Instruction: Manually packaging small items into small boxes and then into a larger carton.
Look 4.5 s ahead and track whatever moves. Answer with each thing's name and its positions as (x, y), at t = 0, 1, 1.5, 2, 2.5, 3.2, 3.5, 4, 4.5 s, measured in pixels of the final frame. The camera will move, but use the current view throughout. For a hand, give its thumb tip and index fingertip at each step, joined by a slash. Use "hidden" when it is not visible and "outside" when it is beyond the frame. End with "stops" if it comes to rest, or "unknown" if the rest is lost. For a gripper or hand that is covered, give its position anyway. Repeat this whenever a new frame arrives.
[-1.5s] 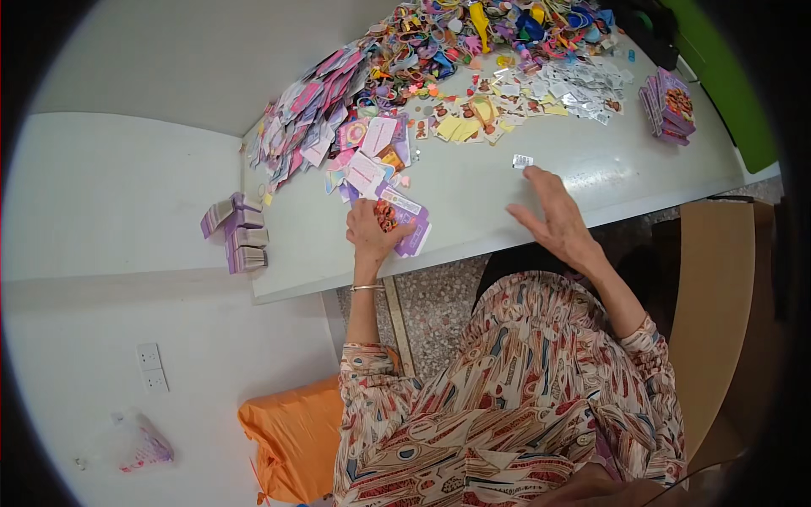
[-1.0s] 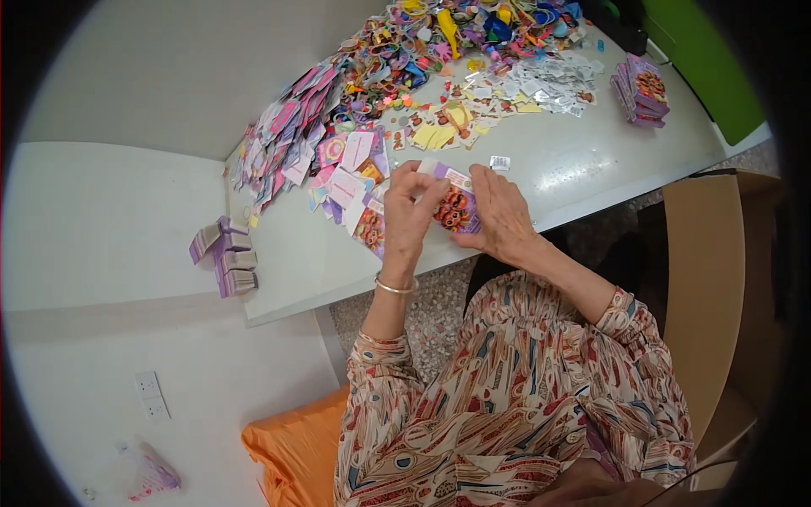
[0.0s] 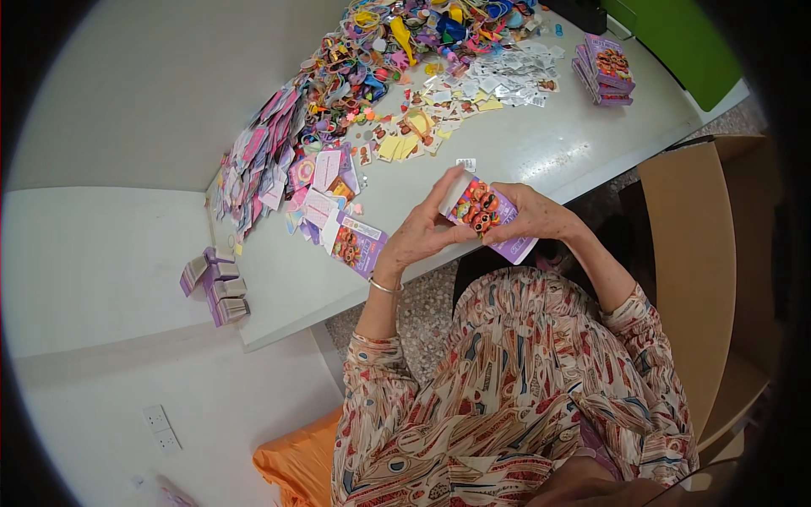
purple printed small box: (484, 213) (498, 222) (500, 225) (506, 228) (506, 171) (510, 158) (508, 156) (494, 152) (498, 156)
pale pink card: (327, 169) (327, 169) (327, 169) (327, 169) (327, 169) (327, 169) (330, 163) (319, 153) (453, 166)
left hand: (474, 229)/(458, 167) (464, 201)/(468, 190) (466, 206)/(468, 196) (475, 231)/(476, 201) (478, 181)/(487, 174) (381, 165)/(384, 158) (333, 168)/(317, 169) (308, 151)/(305, 154) (444, 143)/(442, 137)
right hand: (487, 242)/(482, 215) (496, 247)/(489, 216) (496, 250)/(494, 220) (501, 251)/(500, 223) (511, 229)/(513, 146) (517, 185)/(528, 136) (516, 187)/(523, 136) (513, 181)/(515, 130) (517, 183)/(514, 134)

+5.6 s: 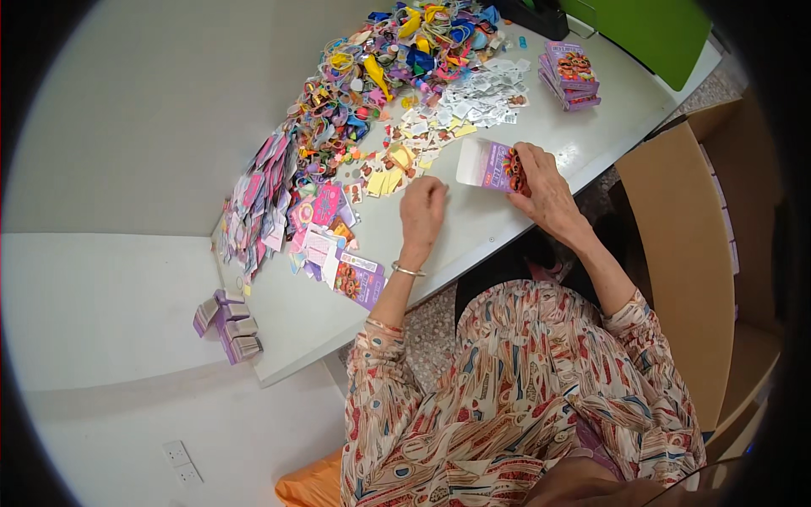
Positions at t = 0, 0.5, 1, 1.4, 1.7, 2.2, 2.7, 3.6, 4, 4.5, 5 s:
purple printed small box: (501, 169) (505, 169) (502, 170) (503, 169) (502, 169) (498, 169) (488, 175) (498, 174) (514, 153) (515, 152) (510, 157)
yellow-backed sticker: hidden hidden hidden hidden (398, 152) (384, 152) (455, 148) hidden hidden hidden hidden
small silver packet: hidden hidden hidden hidden hidden hidden hidden hidden hidden (451, 99) (482, 147)
left hand: (447, 190)/(440, 187) (426, 159)/(423, 149) (402, 157)/(394, 154) (366, 145)/(370, 151) (392, 151)/(388, 147) (380, 147)/(380, 144) (445, 143)/(445, 144) (472, 156)/(472, 147) (446, 111)/(444, 109) (454, 110)/(450, 112) (490, 149)/(486, 146)
right hand: (517, 198)/(518, 146) (521, 200)/(521, 150) (518, 200)/(519, 148) (520, 200)/(521, 149) (517, 200)/(518, 149) (515, 200)/(516, 149) (506, 205)/(508, 156) (510, 204)/(516, 160) (527, 186)/(536, 144) (527, 185)/(536, 144) (522, 187)/(533, 138)

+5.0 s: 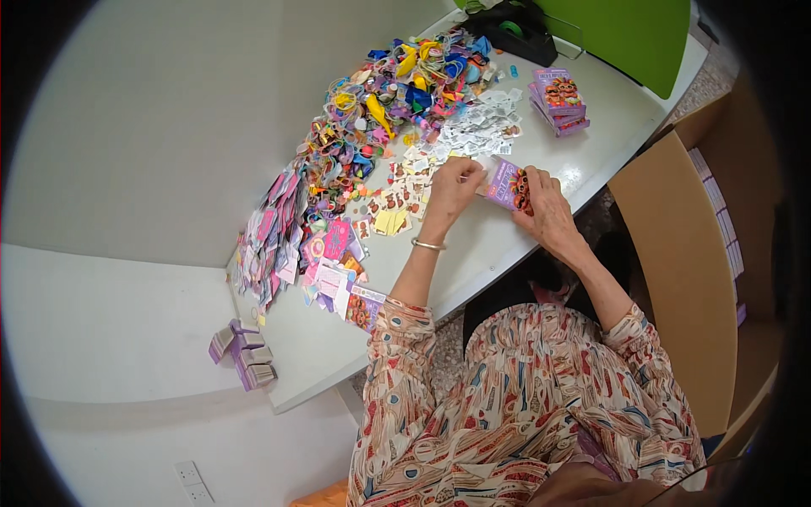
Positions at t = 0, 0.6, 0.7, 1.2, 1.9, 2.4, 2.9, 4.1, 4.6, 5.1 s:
purple printed small box: (509, 186) (512, 184) (507, 184) (506, 181) (500, 197) (502, 207) (510, 207) (505, 214) (504, 208) (554, 71)
small translucent yellow toy: (409, 138) (414, 134) (415, 133) (464, 155) hidden hidden hidden hidden hidden hidden
left hand: (490, 180)/(487, 177) (412, 137)/(409, 134) (412, 136)/(407, 134) (459, 158)/(455, 150) (489, 197)/(458, 170) (488, 211)/(480, 185) (496, 219)/(497, 189) (492, 220)/(495, 191) (487, 211)/(484, 200) (472, 235)/(455, 210)
right hand: (522, 215)/(530, 167) (521, 212)/(531, 168) (521, 213)/(529, 169) (518, 210)/(525, 169) (499, 223)/(515, 161) (503, 232)/(503, 174) (503, 232)/(505, 171) (495, 234)/(499, 181) (497, 228)/(502, 179) (542, 84)/(568, 45)

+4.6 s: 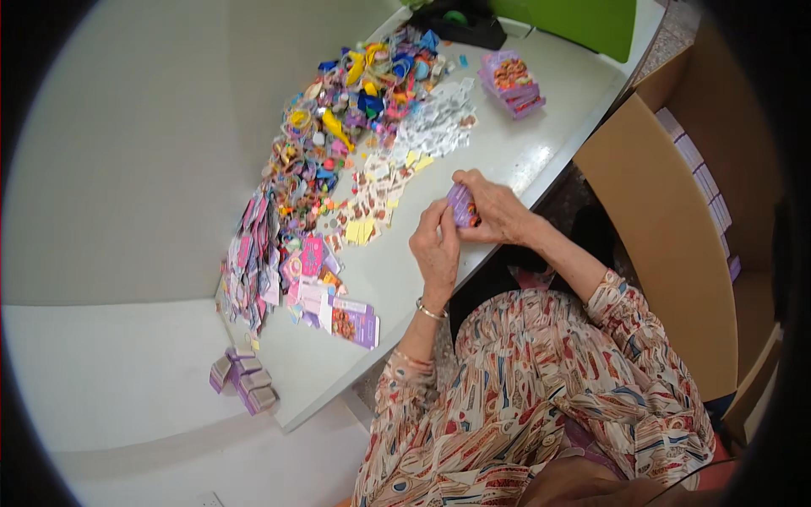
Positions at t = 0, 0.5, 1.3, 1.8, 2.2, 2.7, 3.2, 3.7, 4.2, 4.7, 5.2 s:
purple printed small box: (464, 205) (495, 57) (493, 67) (497, 74) stops
purple printed small box: (352, 322) (352, 322) (355, 325) (373, 293) (406, 248) (430, 249) (442, 260) (443, 258) (448, 254) stops
left hand: (449, 210)/(444, 200) (437, 237)/(416, 215) (390, 332)/(340, 308) (353, 279)/(346, 273) (393, 242)/(380, 231) (417, 253)/(410, 233) (441, 273)/(422, 226) (448, 262)/(422, 222) (444, 255)/(424, 225) (422, 250)/(422, 238) (428, 257)/(426, 240)
right hand: (463, 225)/(459, 175) (487, 72)/(508, 28) (486, 63)/(500, 10) (417, 301)/(405, 235) (429, 266)/(430, 223) (442, 270)/(431, 242) (460, 285)/(440, 255) (458, 279)/(442, 252) (455, 273)/(444, 248) (459, 283)/(446, 255) (459, 281)/(446, 256)

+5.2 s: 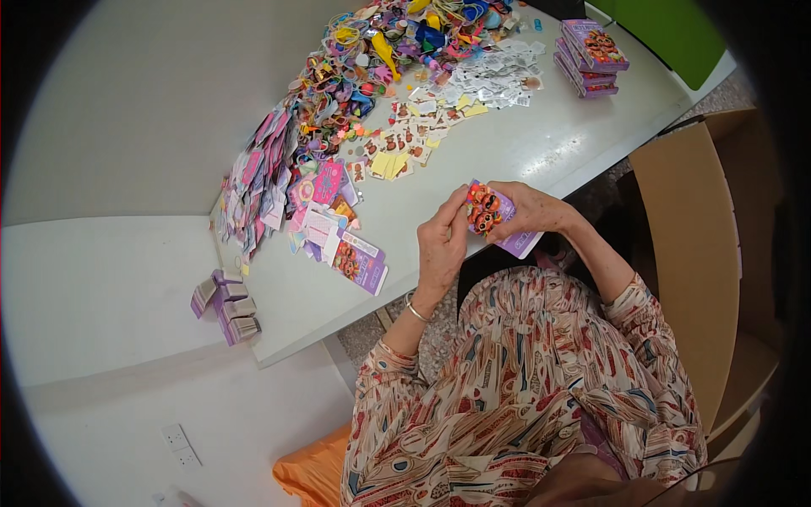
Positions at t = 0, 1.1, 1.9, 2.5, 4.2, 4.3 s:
purple printed small box: (497, 215) (492, 157) (495, 158) (483, 156) (474, 157) (475, 157)
left hand: (463, 208)/(463, 188) (330, 178)/(321, 178) (345, 175)/(326, 171) (305, 147)/(311, 149) (357, 130)/(353, 131) (357, 132)/(354, 132)
right hand: (491, 241)/(480, 210) (500, 192)/(504, 134) (502, 191)/(505, 134) (493, 193)/(497, 136) stops

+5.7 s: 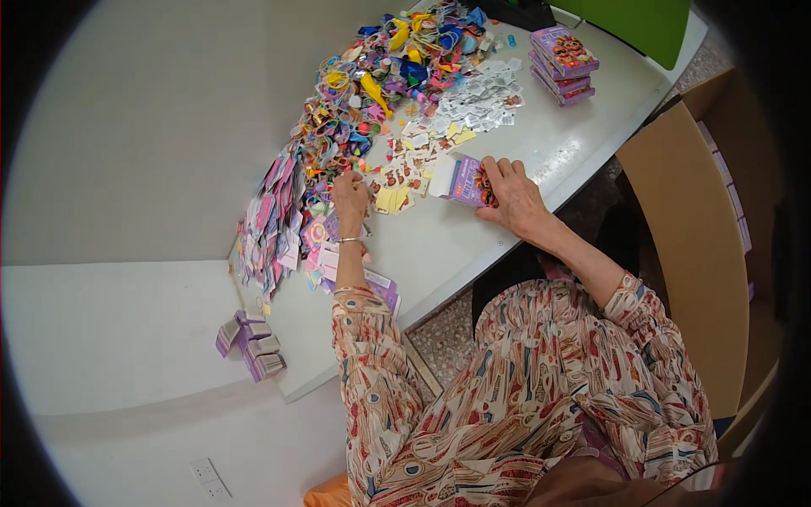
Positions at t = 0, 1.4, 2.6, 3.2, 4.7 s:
purple printed small box: (470, 181) hidden (515, 156) (514, 168) (506, 192)
small silver packet: hidden hidden (437, 129) (445, 157) (464, 177)
left hand: (360, 181)/(356, 175) (437, 126)/(434, 122) (434, 130)/(433, 126) (440, 146)/(441, 139) (454, 170)/(456, 158)

